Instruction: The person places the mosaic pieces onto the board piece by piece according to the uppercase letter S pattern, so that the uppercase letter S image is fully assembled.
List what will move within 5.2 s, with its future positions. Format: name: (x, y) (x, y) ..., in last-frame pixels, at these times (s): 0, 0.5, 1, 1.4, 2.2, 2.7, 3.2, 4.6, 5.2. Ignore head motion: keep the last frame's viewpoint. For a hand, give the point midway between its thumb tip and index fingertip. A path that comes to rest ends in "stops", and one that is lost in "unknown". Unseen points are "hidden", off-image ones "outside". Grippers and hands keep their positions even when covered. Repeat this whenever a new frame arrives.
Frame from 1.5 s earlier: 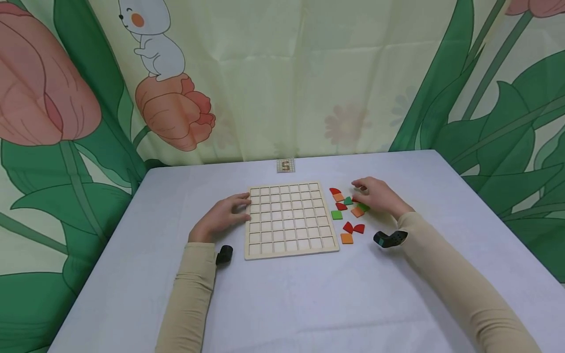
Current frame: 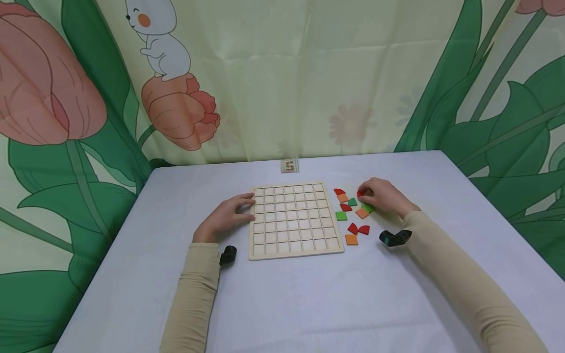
red quarter-circle tile: (360, 194) (347, 189) (322, 190) (311, 191) (303, 195) stops
right hand: (362, 197) (347, 192) (322, 193) (311, 194) (304, 197) (301, 197) (301, 197) (352, 189) (351, 195)

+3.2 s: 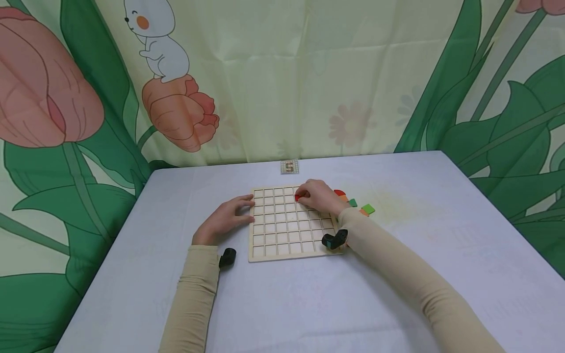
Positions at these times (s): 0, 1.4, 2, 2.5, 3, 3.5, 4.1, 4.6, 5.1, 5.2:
orange square tile: (341, 199) (341, 199) (341, 199) (341, 198) (349, 193) (349, 191) (323, 189) (302, 195) (290, 198) (288, 199)
right hand: (300, 198) (351, 190) (350, 196) (343, 197) (350, 193) (349, 190) (323, 189) (302, 195) (289, 198) (288, 197)

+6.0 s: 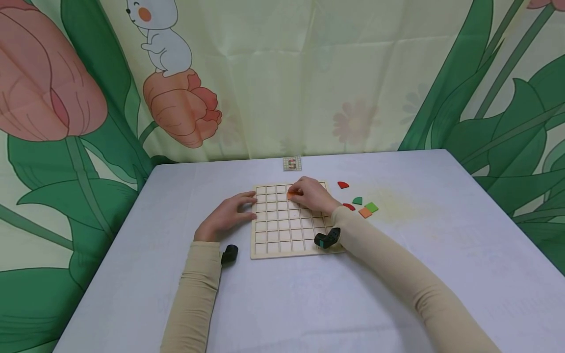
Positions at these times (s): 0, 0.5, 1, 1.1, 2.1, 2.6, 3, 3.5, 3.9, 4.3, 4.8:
red quarter-circle tile: (343, 184) (343, 184) (343, 184) (343, 184) (343, 184) (338, 188) (337, 190) (336, 187) (337, 186) (325, 181) (301, 189)
right hand: (293, 195) (292, 196) (302, 189) (311, 186) (347, 185) (343, 188) (339, 190) (338, 188) (340, 186) (328, 181) (302, 191)

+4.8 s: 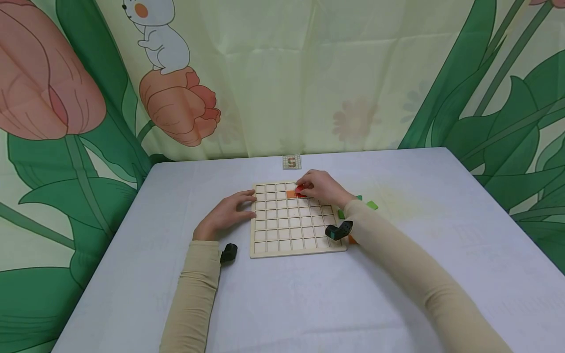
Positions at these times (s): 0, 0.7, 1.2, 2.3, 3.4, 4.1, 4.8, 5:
red quarter-circle tile: (300, 188) (285, 194) stops
right hand: (302, 189) (287, 195) (283, 196) (284, 196) (347, 188) (374, 200) (373, 207) (373, 206)

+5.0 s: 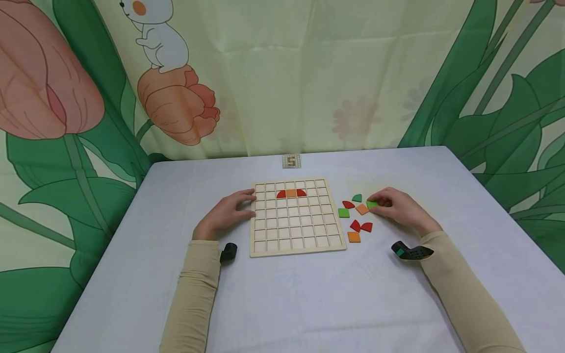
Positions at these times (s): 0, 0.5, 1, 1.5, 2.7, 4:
light green square tile: (372, 204) (373, 200) (350, 189) (302, 198) (281, 202) (281, 203)
right hand: (373, 205) (374, 200) (351, 190) (303, 199) (282, 203) (293, 202)

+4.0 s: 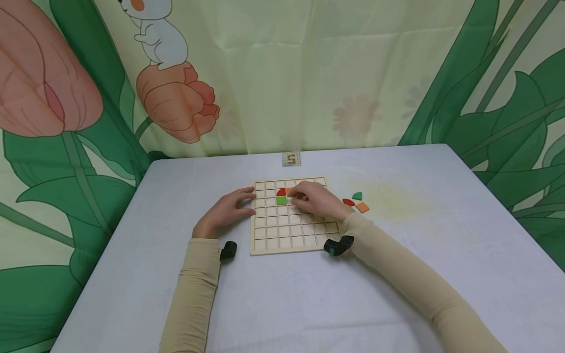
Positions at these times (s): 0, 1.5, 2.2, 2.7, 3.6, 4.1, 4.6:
dark green quarter-circle tile: (358, 196) (357, 195) (353, 194) (351, 191) (354, 191) (349, 189) (314, 194)
right hand: (293, 200) (361, 194) (356, 194) (354, 192) (356, 193) (349, 190) (315, 196)

